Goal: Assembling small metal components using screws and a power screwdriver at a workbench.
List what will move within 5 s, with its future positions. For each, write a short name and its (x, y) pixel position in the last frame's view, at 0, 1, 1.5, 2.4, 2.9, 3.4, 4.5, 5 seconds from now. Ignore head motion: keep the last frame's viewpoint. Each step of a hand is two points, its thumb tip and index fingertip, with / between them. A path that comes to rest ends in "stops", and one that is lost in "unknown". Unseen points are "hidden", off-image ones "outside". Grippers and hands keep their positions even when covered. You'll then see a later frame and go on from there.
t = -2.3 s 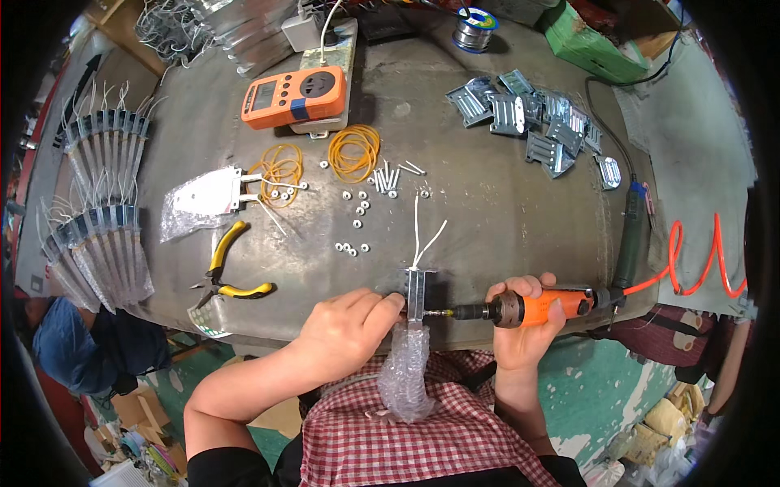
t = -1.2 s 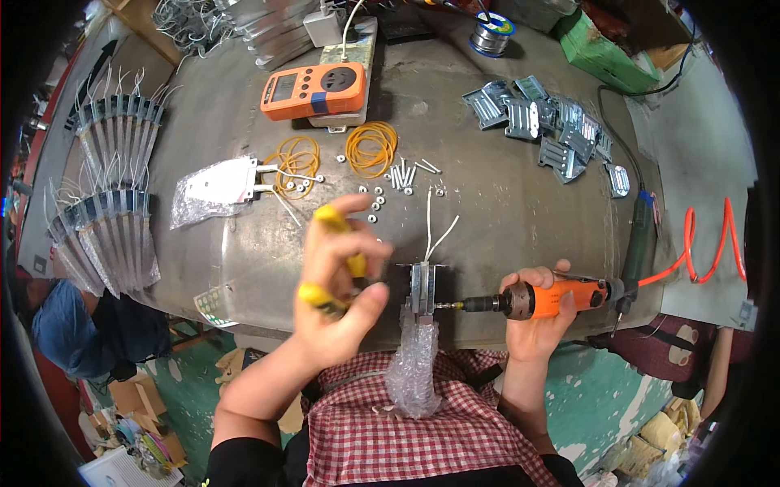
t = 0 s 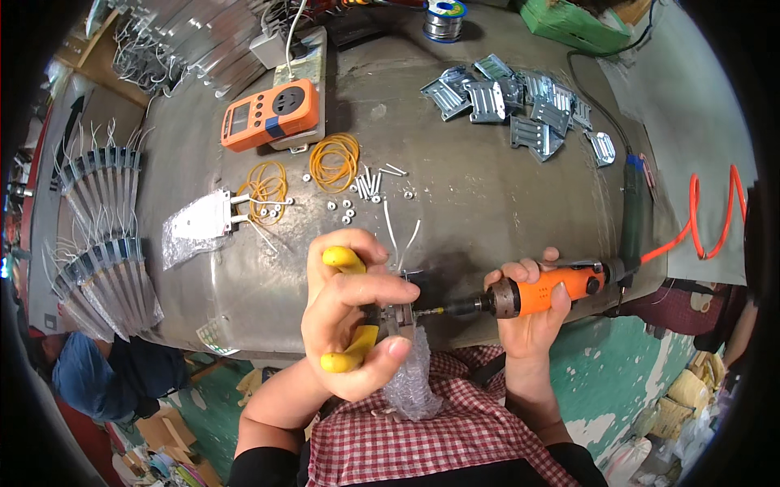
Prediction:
orange power screwdriver: (534, 292) (536, 293) (534, 291) (542, 276) (588, 207) (576, 197) stops
yellow-handled pliers: (353, 314) (344, 323) (352, 314) (225, 257) (234, 273) (234, 273) (317, 313) (347, 339)
bubble-wrapped metal component with wires: (409, 347) (413, 345) (417, 345) (410, 345) (395, 336) (343, 374) (325, 376) (321, 380)
left hand: (405, 345)/(402, 289) (415, 344)/(391, 301) (428, 335)/(388, 283) (260, 265)/(234, 237) (397, 331)/(376, 281) (333, 389)/(362, 321) (334, 383)/(318, 343) (323, 384)/(318, 343)
right hand: (565, 289)/(554, 256) (556, 293)/(546, 259) (558, 289)/(545, 258) (571, 269)/(551, 234) (590, 197)/(580, 184) (353, 265)/(341, 240) (336, 339)/(305, 293) (349, 333)/(281, 315)

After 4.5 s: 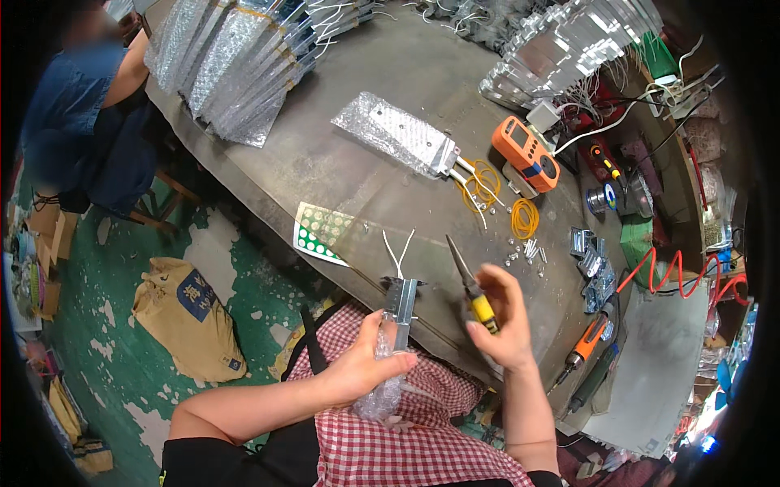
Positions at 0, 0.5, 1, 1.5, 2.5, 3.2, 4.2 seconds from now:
orange power screwdriver: (586, 342) (586, 342) (586, 342) (586, 342) (586, 342) (583, 375) (579, 381)
yellow-handled pliers: (477, 298) (495, 331) (451, 234) stops
bubble-wrapped metal component with wires: (388, 347) (388, 349) (386, 343) (406, 345) (494, 374) (489, 373) (499, 373)
left hand: (410, 359)/(388, 313) (413, 354)/(394, 314) (413, 358)/(383, 301) (411, 341)/(395, 295) (498, 357)/(506, 344) (490, 354)/(497, 342) (501, 357)/(505, 345)
right hand: (470, 326)/(486, 279) (476, 328)/(472, 281) (454, 272)/(474, 225) (448, 328)/(446, 301) (476, 386)/(521, 357) (575, 380)/(580, 364) (583, 388)/(586, 365)

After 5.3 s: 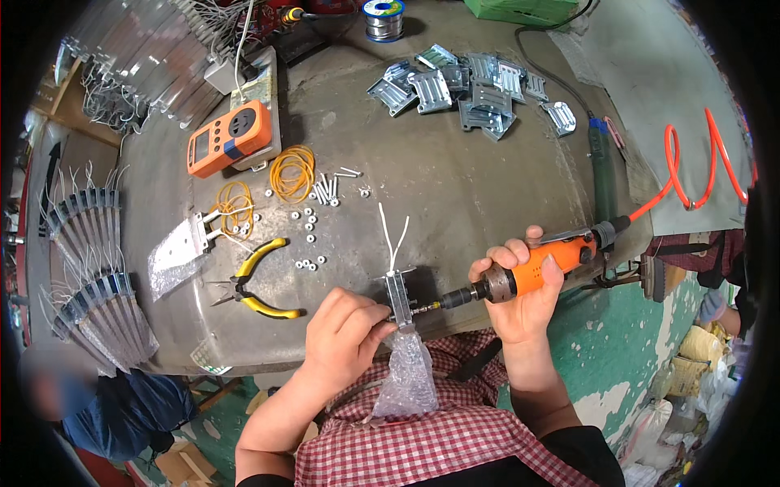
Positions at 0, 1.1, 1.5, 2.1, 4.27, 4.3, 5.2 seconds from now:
orange power screwdriver: (534, 269) (522, 275) (520, 274) (528, 285) (523, 290) stops
bubble-wrapped metal component with wires: (406, 347) (407, 349) (403, 352) (392, 348) (378, 271) stops
left hand: (391, 326)/(383, 313) (408, 339)/(384, 313) (413, 347)/(381, 322) (398, 348)/(366, 333) (328, 285)/(322, 275) (315, 277)/(310, 268) (365, 333)/(368, 319)
right hand: (554, 261)/(538, 232) (542, 269)/(529, 242) (545, 272)/(528, 239) (555, 282)/(540, 242) stops

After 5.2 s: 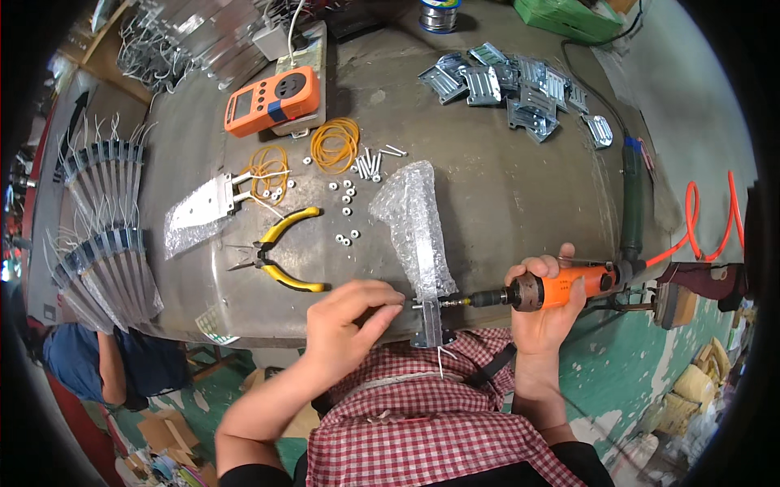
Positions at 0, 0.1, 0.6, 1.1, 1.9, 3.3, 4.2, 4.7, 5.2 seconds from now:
orange power screwdriver: (556, 286) (554, 287) (550, 287) (563, 284) (561, 273) (606, 173) stops
bubble-wrapped metal component with wires: (420, 250) (420, 250) (420, 250) (416, 245) (423, 239) (401, 192) (418, 214) (473, 227) (455, 218)
left hand: (388, 317)/(395, 302) (398, 317)/(399, 306) (404, 315)/(401, 307) (442, 339)/(407, 307) (449, 337)/(414, 307) (384, 269)/(389, 244) (428, 289)/(443, 257) (346, 191)/(345, 186) (331, 170)/(323, 169)
right hand: (588, 283)/(569, 246) (586, 281)/(567, 249) (580, 283)/(564, 253) (590, 282)/(577, 250) (586, 271)/(574, 245) (425, 318)/(428, 285) (454, 318)/(455, 256) (516, 267)/(525, 234) (496, 252)/(502, 220)

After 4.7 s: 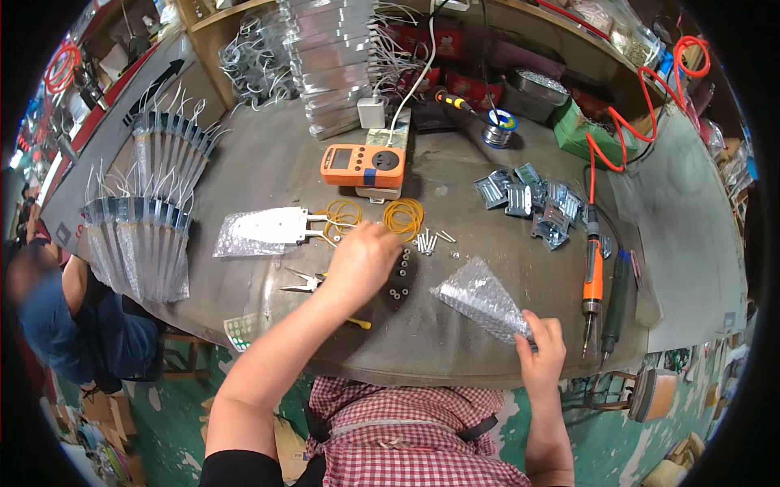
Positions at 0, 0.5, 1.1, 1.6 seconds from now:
bubble-wrapped metal component with wires: (490, 304) (478, 295) (414, 279) (481, 231)
yellow rubber band: hidden (388, 224) (432, 254) (483, 290)
left hand: (400, 257)/(400, 252) (393, 237)/(386, 234) (396, 355)/(428, 332) (335, 318)/(411, 271)
right hand: (516, 340)/(527, 314) (503, 326)/(513, 302) (439, 300)/(442, 279) (497, 294)/(503, 266)

